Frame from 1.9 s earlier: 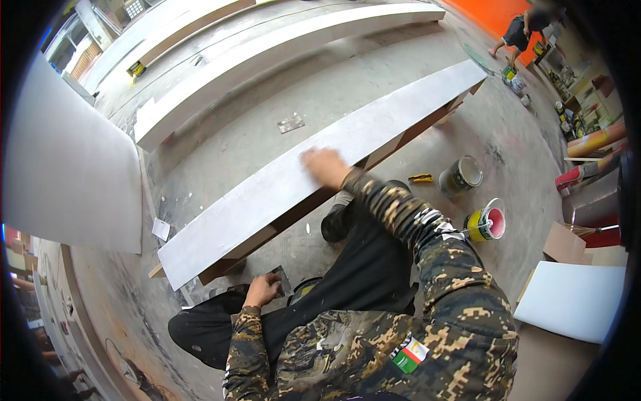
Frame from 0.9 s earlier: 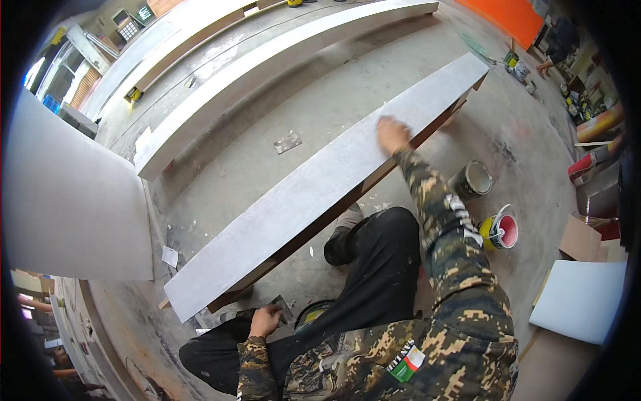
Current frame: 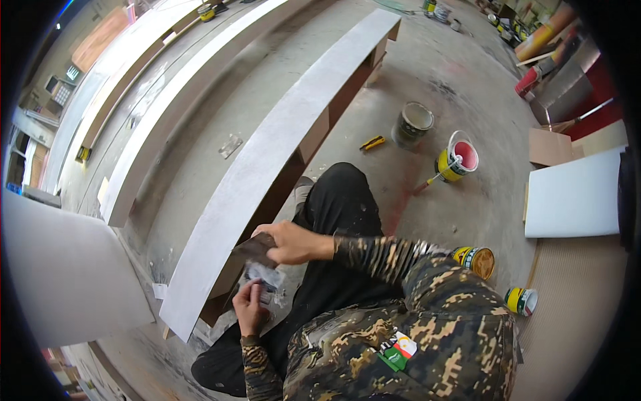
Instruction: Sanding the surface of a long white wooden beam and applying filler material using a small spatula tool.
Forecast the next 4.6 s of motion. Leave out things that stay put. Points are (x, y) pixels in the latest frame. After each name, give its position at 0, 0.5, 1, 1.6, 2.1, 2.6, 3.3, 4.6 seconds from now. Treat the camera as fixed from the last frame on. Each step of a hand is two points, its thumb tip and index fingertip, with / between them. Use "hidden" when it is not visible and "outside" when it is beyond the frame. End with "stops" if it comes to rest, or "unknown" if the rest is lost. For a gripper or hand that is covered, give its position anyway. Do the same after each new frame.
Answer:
mottled metal spatula blade: (264, 282) (242, 283) (244, 313) (255, 312) (254, 283) (227, 286) (228, 311) (222, 303)
gray metal spatula blade: (254, 249) (234, 275) (253, 309) (262, 305) (265, 274) (243, 275) (254, 237) (250, 276)
open gray can of filler: (413, 123) (413, 123) (416, 130) (413, 158) (404, 206) (377, 229) stops
left hand: (257, 286)/(261, 282) (235, 296)/(237, 303) (250, 322)/(246, 331) (261, 318)/(257, 326) (262, 292)/(262, 293) (225, 295)/(240, 297) (240, 311)/(213, 312) (232, 300)/(226, 298)
right hand: (272, 251)/(257, 239) (368, 134)/(362, 135) (422, 134)/(416, 143) (413, 161)/(411, 164) (405, 204)/(401, 201) (264, 255)/(257, 240) (258, 219)/(247, 226) (250, 270)/(248, 271)

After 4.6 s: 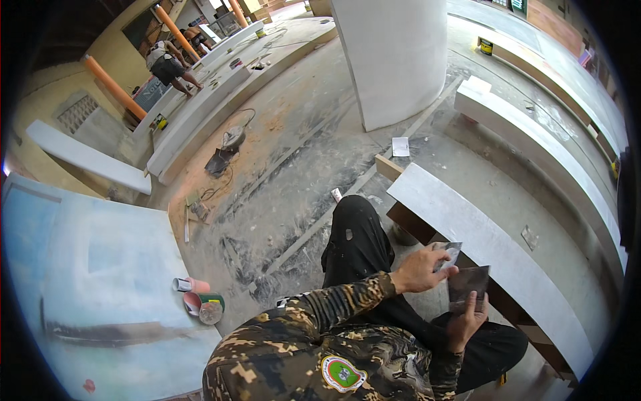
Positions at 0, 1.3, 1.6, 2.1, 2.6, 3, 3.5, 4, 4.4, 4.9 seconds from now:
mottled metal spatula blade: (447, 256) (428, 240) (428, 242) (441, 248) (456, 270) (453, 270) stops
gray metal spatula blade: (468, 289) (489, 294) (512, 341) (475, 396) (489, 383) (492, 364) (494, 359) (499, 360) (500, 351) (494, 345)
left hand: (455, 272)/(447, 258) (426, 249)/(423, 221) (424, 240)/(427, 223) (441, 239)/(445, 232) (453, 260)/(461, 253) (450, 262)/(459, 253) (449, 264)/(456, 253) (449, 265)/(455, 256) (447, 264)/(454, 255) (448, 270)/(454, 258)
right hand: (477, 292)/(472, 286) (495, 300)/(500, 289) (515, 347)/(523, 340) (471, 396)/(476, 396) (476, 393)/(485, 391) (472, 380)/(487, 374) (484, 367)/(495, 367) (501, 368)/(503, 366) (484, 367)/(490, 356) (484, 359)/(489, 351)

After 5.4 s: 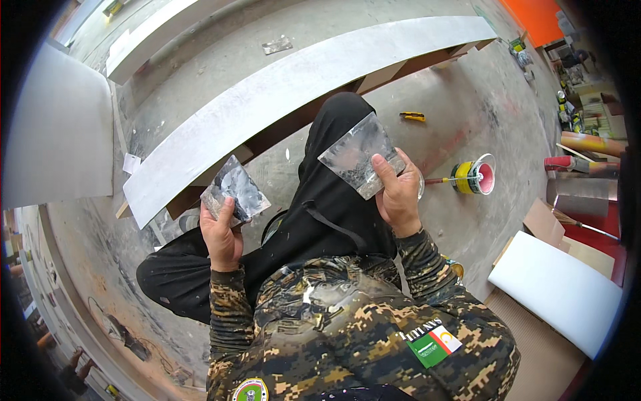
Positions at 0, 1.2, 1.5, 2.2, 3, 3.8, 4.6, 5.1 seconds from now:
mottled metal spatula blade: (235, 192) (192, 199) (236, 174) (398, 174) (401, 167) (395, 158) (278, 142) (202, 137)
gray metal spatula blade: (362, 155) (385, 183) (388, 186) (417, 205) (416, 189) (431, 180) (428, 146) (230, 132)
left hand: (225, 197)/(219, 183) (174, 200)/(178, 186) (208, 168)/(213, 151) (396, 164)/(398, 160) (393, 161)/(397, 148) (384, 150)/(387, 141) (251, 135)/(269, 122) (187, 136)/(190, 123)
right hand: (379, 156)/(375, 149) (380, 189)/(380, 188) (392, 190)/(389, 185) (408, 217)/(415, 196) (403, 205)/(407, 188) (440, 185)/(434, 173) (443, 150)/(436, 131) (257, 143)/(218, 132)

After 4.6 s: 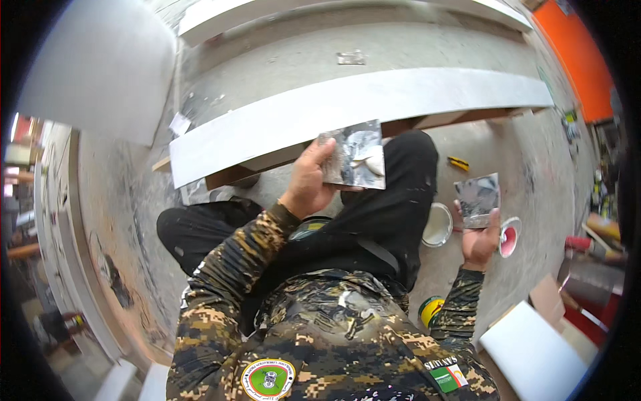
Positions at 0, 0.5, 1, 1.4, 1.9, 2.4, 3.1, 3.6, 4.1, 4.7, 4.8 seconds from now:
mottled metal spatula blade: (354, 155) (279, 124) (203, 86) (198, 89) (190, 94) (189, 95) (189, 98) (188, 94) (187, 97) stops
gray metal spatula blade: (478, 199) (314, 131) (384, 95) (372, 103) (363, 107) (396, 86) (391, 85) (242, 127) (407, 76) (412, 97) (382, 102)
left hand: (331, 140)/(350, 133) (265, 118)/(271, 107) (181, 92)/(184, 81) (175, 96)/(178, 84) (169, 107)/(170, 93) (165, 107)/(169, 94) (165, 112)/(170, 96) (164, 106)/(169, 93) (163, 105)/(169, 96) (164, 108)/(169, 97) (161, 111)/(167, 98)
right hand: (489, 207)/(488, 187) (336, 150)/(304, 127) (391, 106)/(387, 95) (384, 103)/(377, 94) (369, 114)/(372, 113) (400, 99)/(400, 90) (392, 90)/(401, 95) (246, 133)/(254, 133) (409, 83)/(410, 73) (415, 103)/(419, 105) (387, 108)/(391, 107)

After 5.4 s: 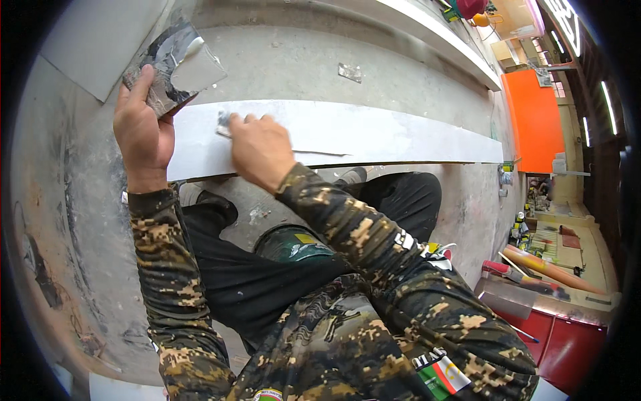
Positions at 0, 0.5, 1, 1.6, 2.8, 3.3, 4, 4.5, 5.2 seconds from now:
mottled metal spatula blade: (177, 70) (179, 74) (189, 69) (197, 65) (190, 68) (181, 74) (194, 68) (195, 66) (186, 70)
gray metal spatula blade: (225, 124) (362, 125) (403, 148) (228, 150) (350, 140) (286, 112) (423, 135) (285, 134) (420, 143)
left hand: (142, 71)/(151, 57) (147, 72)/(156, 60) (157, 66)/(165, 54) (162, 65)/(168, 52) (171, 86)/(169, 63) (146, 72)/(155, 62) (158, 68)/(169, 56) stops
right hand: (244, 142)/(241, 127) (365, 141)/(369, 118) (404, 155)/(402, 147) (245, 167)/(245, 158) (353, 145)/(356, 151) (302, 133)/(289, 110) (421, 141)/(421, 141) (296, 147)/(297, 146) (420, 152)/(418, 146)

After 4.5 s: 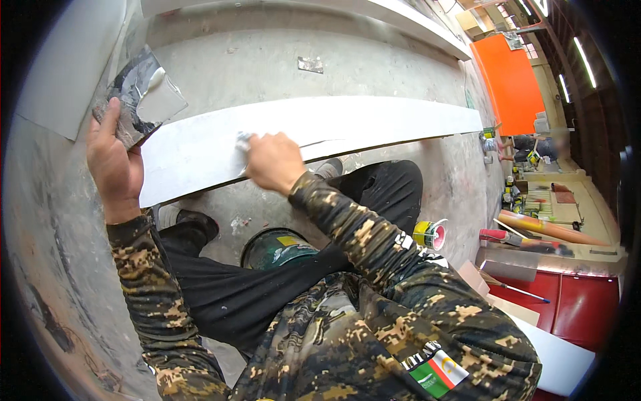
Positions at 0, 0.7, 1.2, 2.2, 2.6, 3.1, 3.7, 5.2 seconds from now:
gray metal spatula blade: (244, 142) (387, 124) (305, 141) (357, 141) (381, 136) (384, 112) (384, 104) (337, 136)
left hand: (108, 105)/(116, 90) (109, 105)/(115, 91) (107, 116)/(111, 97) (109, 106)/(114, 92) (116, 114)/(116, 97) (119, 105)/(123, 90) (123, 119)/(117, 99) (115, 111)/(123, 95)
right hand: (256, 153)/(259, 152) (389, 133)/(386, 128) (310, 145)/(314, 148) (370, 150)/(369, 138) (386, 142)/(384, 138) (388, 115)/(387, 114) (382, 108)/(385, 114) (353, 141)/(344, 128)

